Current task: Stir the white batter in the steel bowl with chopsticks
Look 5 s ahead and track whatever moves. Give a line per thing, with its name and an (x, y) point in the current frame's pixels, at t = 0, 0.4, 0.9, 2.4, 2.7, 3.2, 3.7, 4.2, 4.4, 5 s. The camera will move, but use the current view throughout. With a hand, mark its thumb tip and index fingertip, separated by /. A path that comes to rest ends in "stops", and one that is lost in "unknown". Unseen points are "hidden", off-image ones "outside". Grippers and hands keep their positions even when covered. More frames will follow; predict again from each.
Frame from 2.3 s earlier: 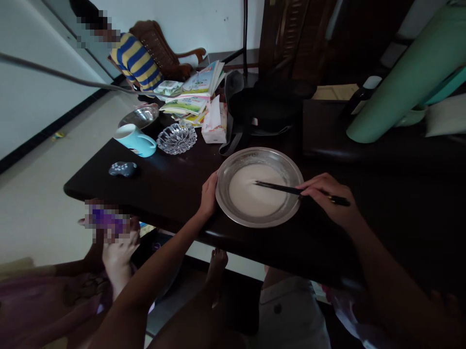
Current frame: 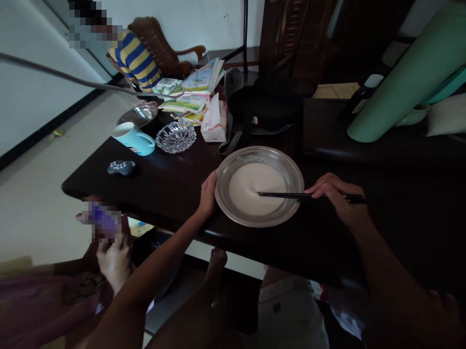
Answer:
pair of black chopsticks: (312, 197) (298, 196) (313, 194) (312, 194) (313, 193) (301, 192) (304, 198) (310, 191) (299, 195) (306, 198)

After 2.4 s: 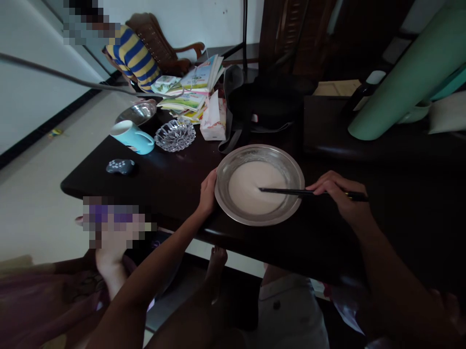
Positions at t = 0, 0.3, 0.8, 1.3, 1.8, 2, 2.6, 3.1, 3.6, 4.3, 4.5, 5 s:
pair of black chopsticks: (313, 193) (313, 191) (302, 190) (305, 196) (311, 189) (299, 194) (307, 197) (302, 191) (303, 199) (299, 194) (310, 194) (302, 188)

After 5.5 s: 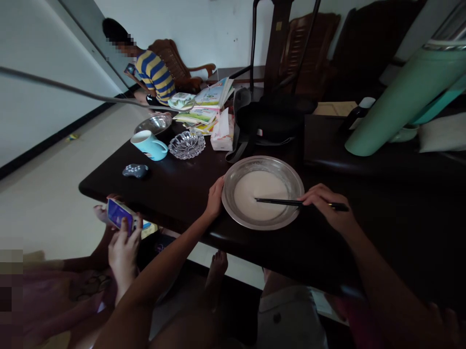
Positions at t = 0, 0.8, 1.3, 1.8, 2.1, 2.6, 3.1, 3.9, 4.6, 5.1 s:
pair of black chopsticks: (302, 203) (305, 196) (300, 203) (312, 198) (309, 197) (300, 199) (314, 201) (301, 197) (309, 197) (298, 200)
left hand: (222, 177)/(233, 177) (222, 178)/(232, 176) (222, 178)/(232, 177) (222, 178)/(232, 177) (222, 178)/(232, 177) (222, 178)/(232, 177) (222, 178)/(232, 177) (222, 177)/(231, 176) (198, 194)/(214, 190) (223, 179)/(229, 176)

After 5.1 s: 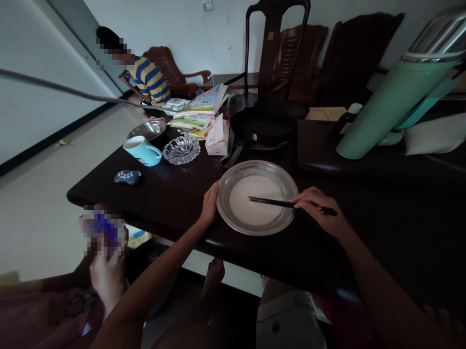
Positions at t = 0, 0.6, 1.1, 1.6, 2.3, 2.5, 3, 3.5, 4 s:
pair of black chopsticks: (293, 205) (297, 207) (309, 202) (293, 205) (296, 200) (300, 209) (307, 201) (296, 205) (307, 202)
left hand: (218, 184)/(225, 182) (217, 183)/(226, 180) (155, 228)/(172, 212) (152, 223)/(167, 207) (218, 183)/(227, 180) stops

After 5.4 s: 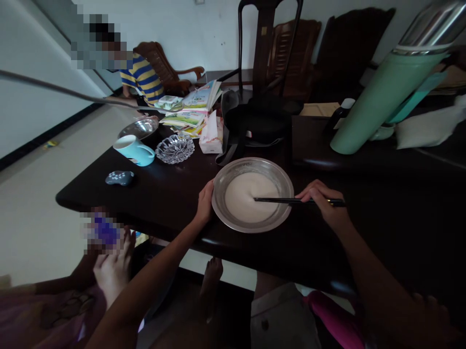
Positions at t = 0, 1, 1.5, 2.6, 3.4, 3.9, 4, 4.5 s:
pair of black chopsticks: (300, 201) (300, 202) (290, 197) (303, 199) (290, 201) (303, 198) (295, 202) (299, 196)

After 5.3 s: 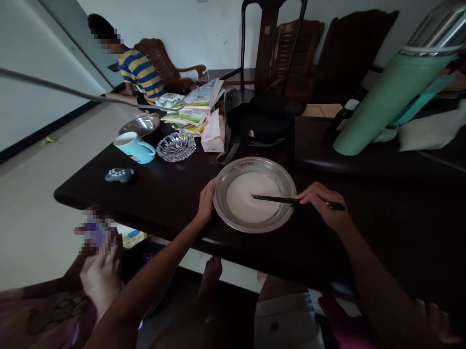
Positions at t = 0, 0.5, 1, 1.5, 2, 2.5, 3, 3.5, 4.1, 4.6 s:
pair of black chopsticks: (299, 201) (305, 197) (291, 200) (307, 199) (290, 200) (306, 203) (290, 199) (308, 202) (289, 199) (295, 198)

